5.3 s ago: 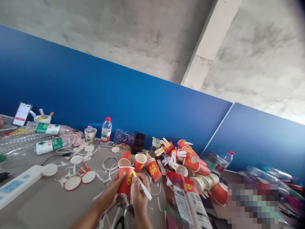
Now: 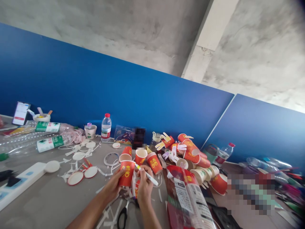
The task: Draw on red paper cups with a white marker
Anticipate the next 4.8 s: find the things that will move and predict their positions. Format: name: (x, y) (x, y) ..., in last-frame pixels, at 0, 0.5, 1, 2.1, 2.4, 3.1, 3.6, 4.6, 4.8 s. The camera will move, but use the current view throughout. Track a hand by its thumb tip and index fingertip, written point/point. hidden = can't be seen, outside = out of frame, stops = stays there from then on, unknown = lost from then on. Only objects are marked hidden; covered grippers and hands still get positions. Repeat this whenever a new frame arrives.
left hand: (130, 167)/(129, 165) (127, 167)/(129, 165) (126, 172)/(126, 163) (128, 166)/(128, 166) (129, 168)/(129, 167) (131, 169)/(130, 167) (129, 167)/(130, 167) (133, 170)/(132, 165) (132, 169)/(132, 165)

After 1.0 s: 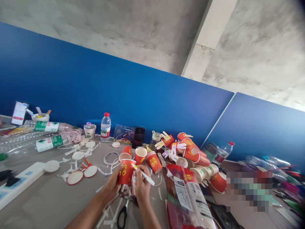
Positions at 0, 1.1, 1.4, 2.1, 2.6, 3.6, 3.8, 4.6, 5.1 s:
left hand: (125, 171)/(126, 163) (128, 165)/(128, 165) (129, 167)/(129, 166) (130, 168)/(130, 166) (129, 166)/(130, 166) (132, 169)/(132, 164) stops

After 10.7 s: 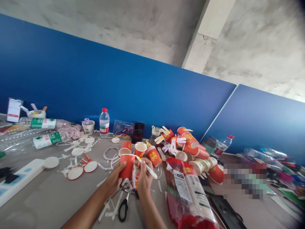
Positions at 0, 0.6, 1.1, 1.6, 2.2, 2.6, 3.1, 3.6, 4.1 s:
left hand: (130, 161)/(130, 161) (133, 163)/(133, 157) stops

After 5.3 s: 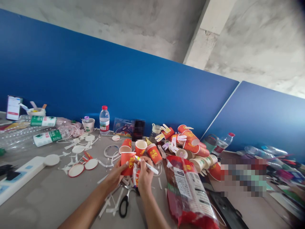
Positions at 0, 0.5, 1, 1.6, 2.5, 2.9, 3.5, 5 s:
red paper cup with gold print: (128, 164) (128, 164) (128, 164) (128, 163) (117, 154) (112, 153) (116, 155) (109, 153)
white marker with yellow tip: (147, 165) (147, 165) (147, 166) (146, 166) (136, 167) (132, 168) (130, 169) (123, 174)
left hand: (132, 161)/(132, 154) (132, 160)/(132, 155) (133, 160)/(132, 155) (131, 160)/(130, 155) (117, 152)/(119, 151) (115, 148)/(111, 151) (121, 150)/(116, 152) (113, 150)/(109, 150)
right hand: (143, 155)/(140, 161) (141, 156)/(139, 162) (141, 157)/(138, 162) (142, 156)/(139, 162) (132, 163)/(130, 157) (128, 167)/(127, 160) (124, 173)/(125, 159) (111, 190)/(119, 159)

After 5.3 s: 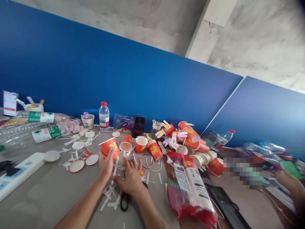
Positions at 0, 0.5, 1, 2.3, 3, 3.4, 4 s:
red paper cup with gold print: (110, 149) (110, 149) (107, 148) (110, 149) (106, 146) (108, 144) (111, 143)
white marker with yellow tip: (115, 170) (121, 171) (121, 171) (121, 171) (121, 171) (122, 172) (141, 155)
left hand: (115, 145)/(109, 147) (116, 145)/(109, 147) (111, 143)/(105, 146) (111, 143)/(110, 149) (114, 148)/(106, 142) (118, 150)/(116, 146) (120, 155)/(121, 149)
right hand: (115, 178)/(121, 157) (140, 164)/(138, 160) (143, 158)/(138, 153) (136, 164)/(134, 159) (126, 170)/(121, 162) (121, 176)/(115, 172) (135, 158)/(135, 150)

